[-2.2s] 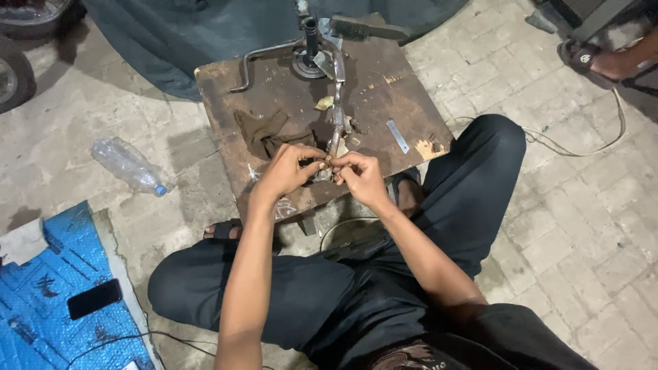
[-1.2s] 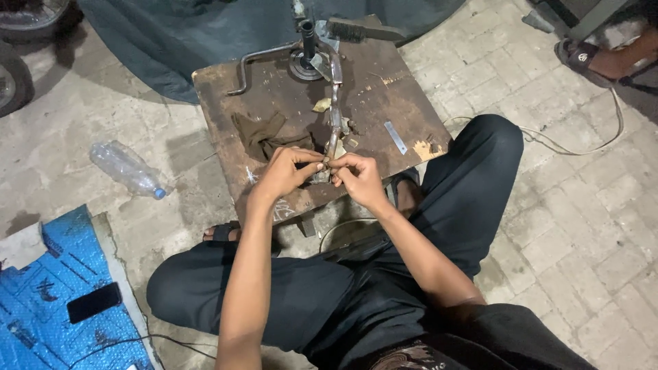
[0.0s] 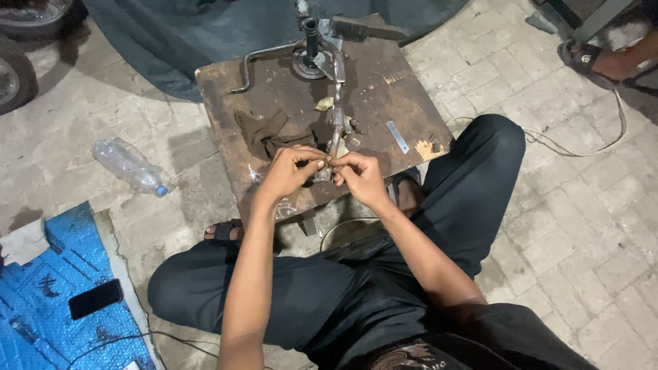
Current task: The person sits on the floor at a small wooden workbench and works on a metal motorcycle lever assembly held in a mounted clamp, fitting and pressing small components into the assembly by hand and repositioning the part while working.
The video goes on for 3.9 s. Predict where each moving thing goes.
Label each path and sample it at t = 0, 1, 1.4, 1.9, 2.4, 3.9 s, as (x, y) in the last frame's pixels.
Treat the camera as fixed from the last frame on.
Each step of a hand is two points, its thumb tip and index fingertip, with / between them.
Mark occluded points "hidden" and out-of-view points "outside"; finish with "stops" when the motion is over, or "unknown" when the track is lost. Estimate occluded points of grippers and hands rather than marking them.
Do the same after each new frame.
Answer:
left hand: (322, 163)/(327, 161) (322, 163)/(328, 161) (321, 165)/(323, 165) (300, 194)/(295, 174) (305, 208)/(298, 197) (298, 144)/(298, 141)
right hand: (342, 168)/(330, 162) (342, 159)/(333, 167) (332, 170)/(329, 163) (329, 166)/(330, 165) stops

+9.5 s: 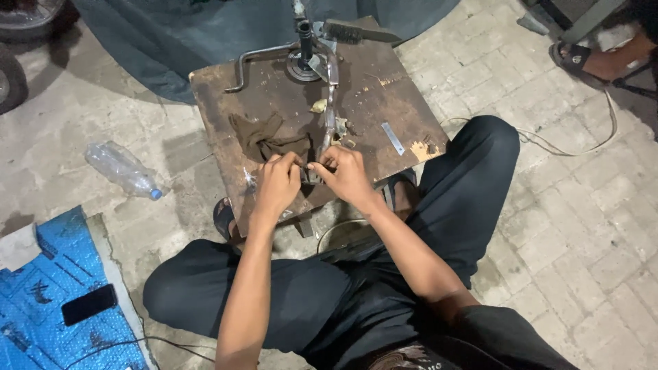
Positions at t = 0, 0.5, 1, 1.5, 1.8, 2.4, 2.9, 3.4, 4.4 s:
small brown sandpaper scrap: hidden hidden (329, 159) (322, 166) (321, 169) (318, 176) (316, 181) (351, 146) (347, 144)
left hand: (293, 168)/(298, 170) (297, 170)/(302, 173) (296, 169)/(302, 174) (296, 167)/(303, 173) (298, 168)/(304, 172) (297, 168)/(304, 172) (297, 168)/(305, 170) (297, 168)/(308, 164) (307, 176)/(312, 160)
right hand: (315, 167)/(322, 165) (316, 166)/(325, 165) (331, 163)/(333, 159) (329, 172)/(324, 165) (326, 175)/(323, 169) (324, 183)/(318, 178) (325, 187)/(320, 184) (363, 153)/(363, 148) (358, 157)/(361, 153)

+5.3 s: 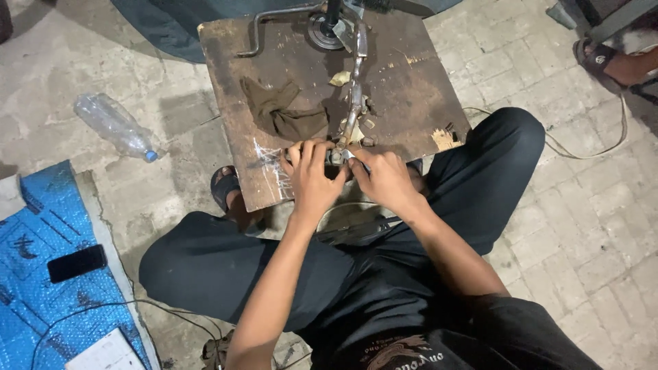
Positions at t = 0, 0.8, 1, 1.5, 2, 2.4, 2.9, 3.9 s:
right hand: (357, 161)/(349, 147) (351, 166)/(346, 161) (350, 171)/(347, 161) (352, 172)/(352, 164) (350, 172)/(348, 164) (352, 174)/(350, 167) stops

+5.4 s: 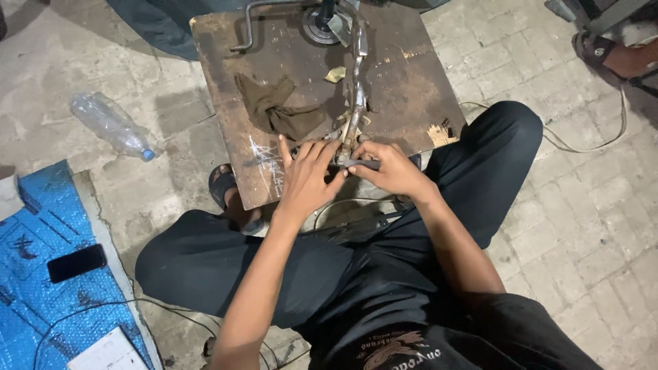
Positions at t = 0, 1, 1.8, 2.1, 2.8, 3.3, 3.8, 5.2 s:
right hand: (356, 167)/(354, 160) (359, 156)/(363, 157) stops

